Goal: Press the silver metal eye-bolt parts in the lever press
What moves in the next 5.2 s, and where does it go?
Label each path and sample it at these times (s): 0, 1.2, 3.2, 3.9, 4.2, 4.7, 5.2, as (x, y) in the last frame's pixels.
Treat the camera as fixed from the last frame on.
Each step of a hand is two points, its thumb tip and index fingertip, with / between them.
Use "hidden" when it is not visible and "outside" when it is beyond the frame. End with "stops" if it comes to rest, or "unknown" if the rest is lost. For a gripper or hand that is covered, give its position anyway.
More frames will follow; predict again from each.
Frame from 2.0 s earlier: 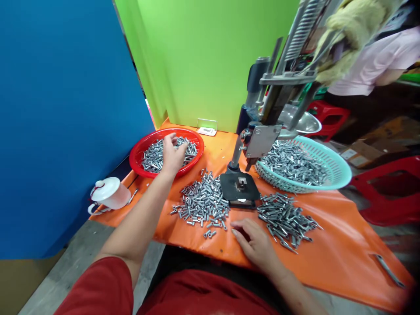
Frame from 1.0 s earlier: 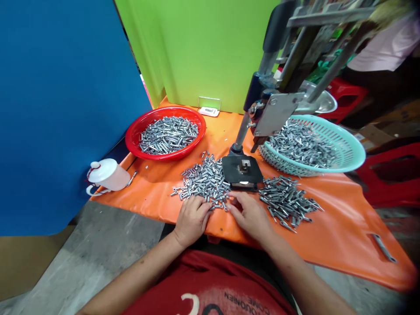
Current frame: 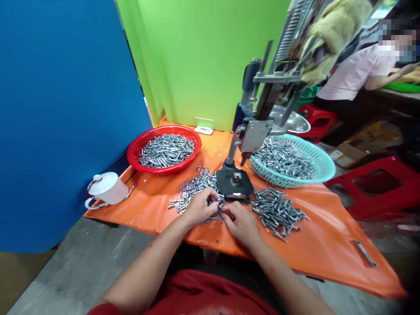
press lever wrapped in yellow cloth: (336, 31) (321, 52) (314, 74) stops
silver metal eye-bolt part: (220, 210) (249, 108) (238, 205) (234, 210) stops
left hand: (217, 203)/(219, 200) (250, 107)/(246, 107) (241, 208)/(237, 195) (214, 185)/(217, 185) (213, 189)/(217, 186) (217, 184)/(216, 184) (210, 180)/(209, 178)
right hand: (225, 213)/(223, 212) outside unknown

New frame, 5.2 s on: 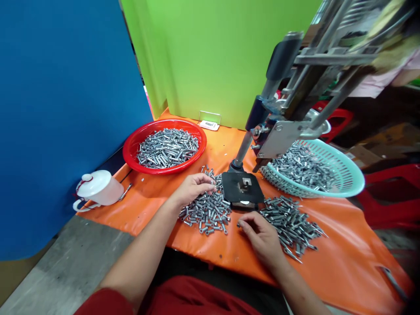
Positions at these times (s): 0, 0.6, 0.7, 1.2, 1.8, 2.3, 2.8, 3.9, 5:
silver metal eye-bolt part: (239, 224) (239, 223) (239, 224) (239, 224) (238, 224) (239, 223) (239, 226) (238, 227) (262, 215)
silver metal eye-bolt part: hidden hidden hidden hidden hidden hidden hidden (189, 215) (207, 202)
left hand: (215, 187)/(215, 185) (208, 188)/(211, 184) (204, 188)/(210, 186) (202, 199)/(208, 192) (209, 209)/(214, 204) (224, 226)/(228, 222) (238, 230)/(234, 229) (191, 215)/(193, 213) (210, 200)/(206, 198)
right hand: (241, 221)/(241, 224) (241, 221)/(240, 222) (241, 222)/(240, 222) (241, 222)/(240, 223) (241, 222)/(240, 222) (241, 222)/(240, 220) (243, 226)/(240, 222) (240, 226)/(239, 224) (270, 208)/(265, 211)

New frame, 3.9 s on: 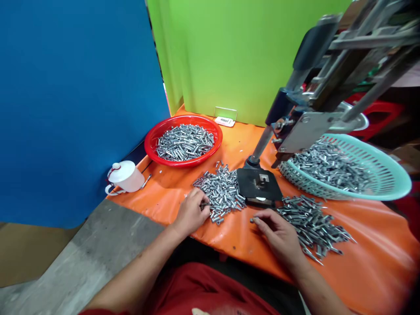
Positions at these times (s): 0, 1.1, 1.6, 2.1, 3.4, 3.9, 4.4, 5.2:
silver metal eye-bolt part: (253, 220) (280, 210) hidden hidden hidden hidden hidden (261, 214)
silver metal eye-bolt part: (204, 206) (223, 193) (307, 92) (315, 91) (313, 91) hidden hidden hidden
left hand: (206, 205)/(208, 204) (227, 191)/(222, 189) (313, 91)/(300, 67) (318, 92)/(307, 63) (315, 92)/(303, 71) (237, 158)/(240, 161) (212, 197)/(215, 195) (217, 200)/(220, 200)
right hand: (255, 220)/(254, 218) (289, 204)/(284, 206) unknown

